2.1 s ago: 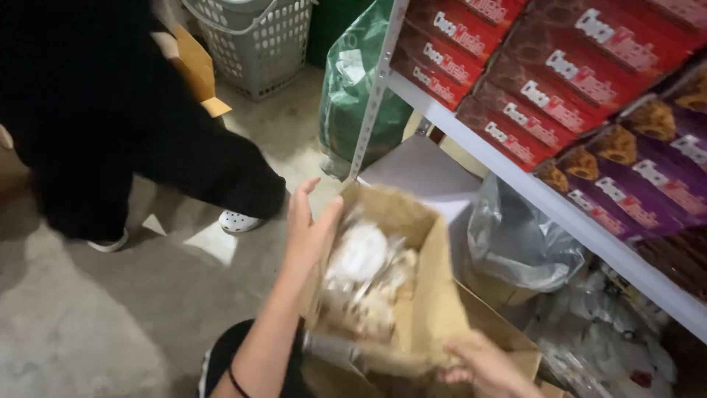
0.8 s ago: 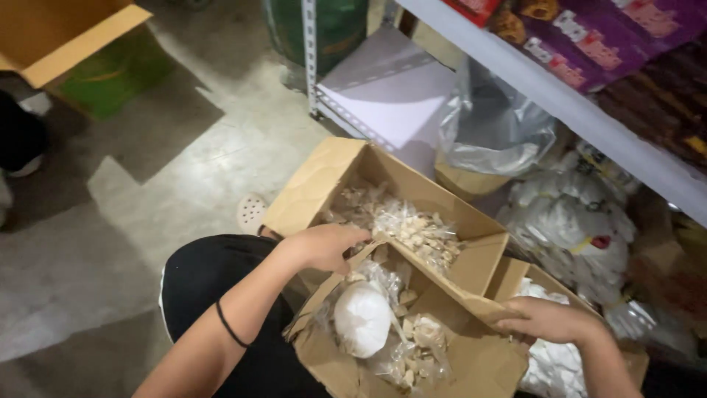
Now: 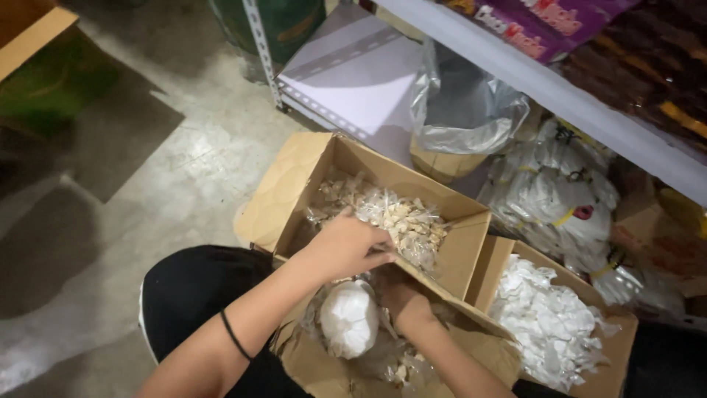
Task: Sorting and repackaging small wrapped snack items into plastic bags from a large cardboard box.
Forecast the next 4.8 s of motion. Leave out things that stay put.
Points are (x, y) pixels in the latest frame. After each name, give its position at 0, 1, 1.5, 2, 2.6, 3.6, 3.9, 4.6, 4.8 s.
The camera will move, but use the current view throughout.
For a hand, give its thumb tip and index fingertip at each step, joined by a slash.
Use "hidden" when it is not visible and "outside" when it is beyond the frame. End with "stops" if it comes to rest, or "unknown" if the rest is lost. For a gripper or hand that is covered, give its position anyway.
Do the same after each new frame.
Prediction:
bag of white powder: (349, 317) (344, 328) (347, 334) (397, 322) (423, 308) stops
left hand: (389, 262)/(385, 251) (401, 286)/(422, 268) (398, 292)/(412, 281) (365, 294)/(375, 284) (370, 284)/(371, 274) (372, 278)/(377, 271) (365, 282)/(375, 273) (353, 302)/(374, 280) (359, 310)/(404, 279)
right hand: (393, 291)/(381, 269) (362, 337)/(366, 301) (367, 344)/(367, 306) (416, 335)/(400, 323) (388, 313)/(384, 296) (379, 313)/(382, 271) (391, 305)/(385, 295) (352, 343)/(340, 313) (345, 347)/(328, 321)

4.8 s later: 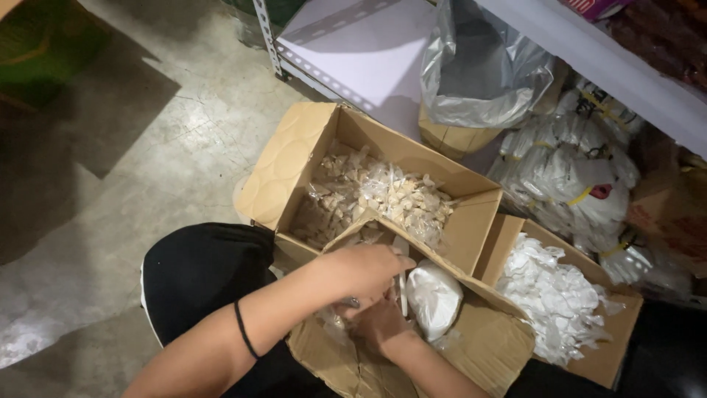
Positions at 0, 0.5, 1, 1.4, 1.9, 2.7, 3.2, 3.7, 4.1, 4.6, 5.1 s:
handful of wrapped snack packets: (351, 312) (354, 310) (427, 307) (446, 300) (435, 313) hidden hidden hidden hidden hidden hidden
empty clear plastic bag: hidden hidden (388, 290) (409, 280) (398, 226) (414, 240) (456, 223) (425, 242) (381, 184) (375, 172) (365, 169)
left hand: (366, 296)/(413, 264) (410, 199)/(429, 178) (417, 243)/(410, 223) (426, 322)/(449, 248) (399, 208)/(395, 202) (414, 241)/(427, 209) (387, 199)/(394, 178) (410, 238)/(450, 211) (367, 181)/(390, 183) (366, 173)/(387, 167) (387, 191)/(407, 187)
right hand: (351, 331)/(333, 305) (371, 323)/(355, 306) (408, 321)/(402, 306) (433, 301)/(423, 281) (420, 314)/(413, 302) (424, 268)/(425, 270) (493, 262)/(490, 263) (450, 247)/(442, 231) (564, 195)/(570, 206) (551, 183)/(582, 185) (563, 173)/(576, 169)

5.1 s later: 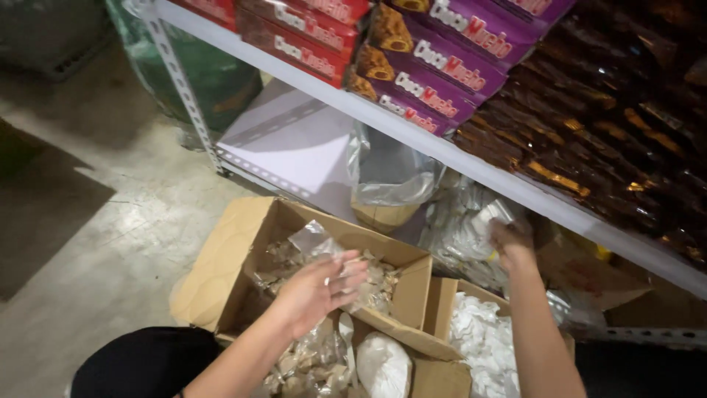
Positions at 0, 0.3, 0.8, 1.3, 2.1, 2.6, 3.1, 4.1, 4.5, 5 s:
empty clear plastic bag: (315, 243) (331, 251) (330, 248) (330, 262) (366, 282) (368, 276) (432, 240) hidden hidden hidden
folded stack of small plastic bags: (494, 218) (426, 259) (357, 290) (353, 290) (379, 302) (369, 278) (432, 240) hidden hidden hidden
left hand: (336, 261)/(354, 255) (345, 253)/(364, 245) (353, 270)/(369, 264) (342, 269)/(368, 256) (353, 275)/(368, 254) (367, 292)/(380, 276) (363, 290)/(356, 254) (351, 309)/(367, 291) (351, 344)/(359, 306) (343, 350)/(353, 310)
right hand: (492, 223)/(501, 218) (430, 255)/(425, 234) (356, 283)/(353, 255) (388, 296)/(367, 267) (372, 311)/(373, 291) (373, 281)/(371, 259) (436, 245)/(434, 238) (459, 311)/(453, 295) (330, 335)/(327, 319) (330, 385)/(310, 376)

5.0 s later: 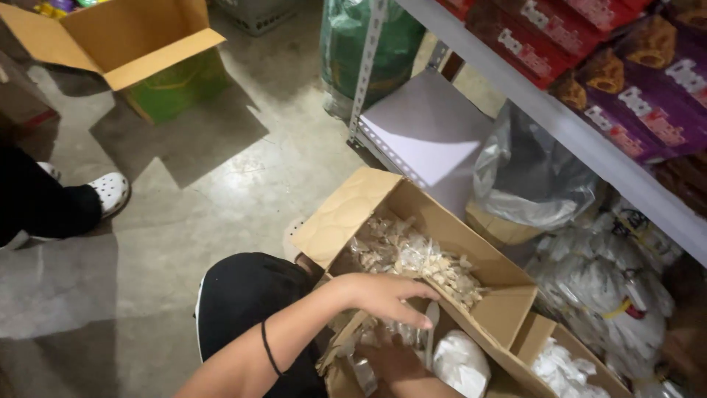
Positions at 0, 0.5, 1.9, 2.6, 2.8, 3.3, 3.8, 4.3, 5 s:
small worn cardboard box: (425, 354) (409, 364) stops
handful of wrapped snack packets: (381, 341) (396, 364) (475, 317) (474, 262) (437, 276) (437, 278) hidden hidden hidden
handful of wrapped snack packets: hidden hidden hidden hidden hidden hidden (401, 345) (455, 280) (455, 266)
left hand: (425, 330)/(435, 301) (427, 300)/(449, 282) (448, 295)/(448, 298) (456, 282)/(468, 256) (433, 270)/(447, 228) (434, 271)/(446, 246) (450, 282)/(464, 262) (452, 295)/(472, 256) (440, 263)/(443, 240)
right hand: (376, 367)/(358, 350) (389, 387)/(392, 377) (489, 359)/(491, 341) (499, 297)/(500, 283) (450, 325)/(450, 310) (401, 345)/(398, 313) (400, 353)/(397, 333) (459, 296)/(466, 273) (462, 280)/(474, 263)

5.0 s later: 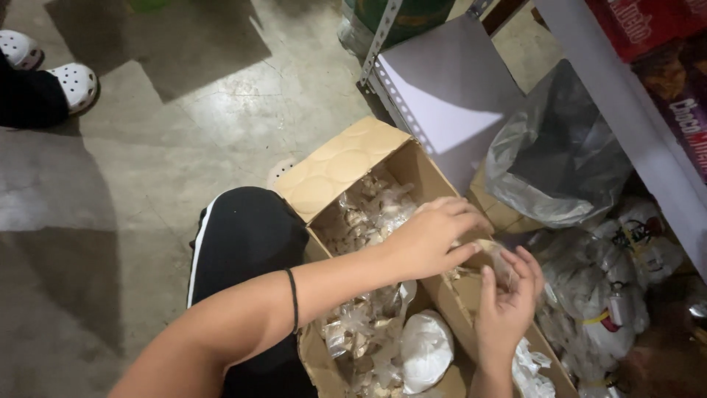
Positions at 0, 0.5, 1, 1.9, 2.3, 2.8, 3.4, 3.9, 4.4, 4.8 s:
handful of wrapped snack packets: (486, 254) (459, 267) (459, 260) (461, 261) (461, 260) (463, 258) hidden hidden hidden hidden
handful of wrapped snack packets: hidden hidden hidden hidden hidden (341, 328) (481, 310) (487, 302) (488, 287) (488, 317)
left hand: (476, 249)/(483, 225) (442, 275)/(462, 257) (459, 274)/(451, 263) (461, 277)/(448, 260) (460, 278)/(449, 261) (463, 281)/(451, 264) (480, 273)/(471, 273) (474, 318)/(482, 276) (474, 262)/(494, 238) (474, 266)/(492, 232)
right hand: (485, 269)/(504, 254) (475, 301)/(470, 308) (403, 300)/(406, 288) (377, 293)/(384, 280) (390, 291)/(387, 280) (356, 335)/(335, 316) (535, 302)/(508, 311) (519, 296)/(503, 293) (529, 288)/(526, 271) (540, 283)/(554, 252)

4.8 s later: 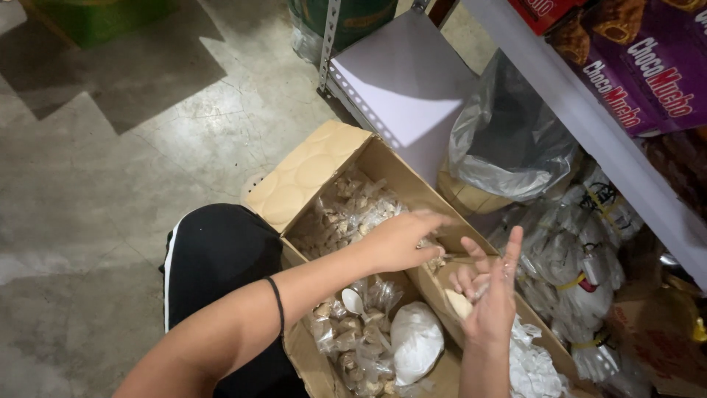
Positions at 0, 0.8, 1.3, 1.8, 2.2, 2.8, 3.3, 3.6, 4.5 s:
small worn cardboard box: (389, 337) (389, 337) (389, 337) (389, 337) (389, 337) (389, 337) (389, 337) (389, 337) (381, 310)
handful of wrapped snack packets: (462, 298) (434, 245) (431, 247) (430, 246) hidden hidden hidden hidden hidden
handful of wrapped snack packets: hidden hidden (330, 334) (360, 333) (475, 268) (491, 263) hidden hidden hidden
handful of wrapped snack packets: hidden hidden hidden hidden hidden hidden hidden (345, 320) (348, 298)
left hand: (440, 251)/(452, 216) (434, 259)/(446, 241) (436, 263)/(446, 243) (438, 262)/(446, 243) (462, 262)/(482, 214) (470, 261)/(493, 250) (454, 263)/(459, 220) (447, 254)/(439, 222) (419, 282)/(430, 259)
right hand: (504, 258)/(515, 227) (384, 361)/(372, 340) (333, 348)/(331, 320) (359, 354)/(360, 337) (502, 272)/(482, 257) (493, 281)/(502, 273) (483, 269)/(528, 252) (352, 319)/(357, 289) (339, 323)/(330, 313)

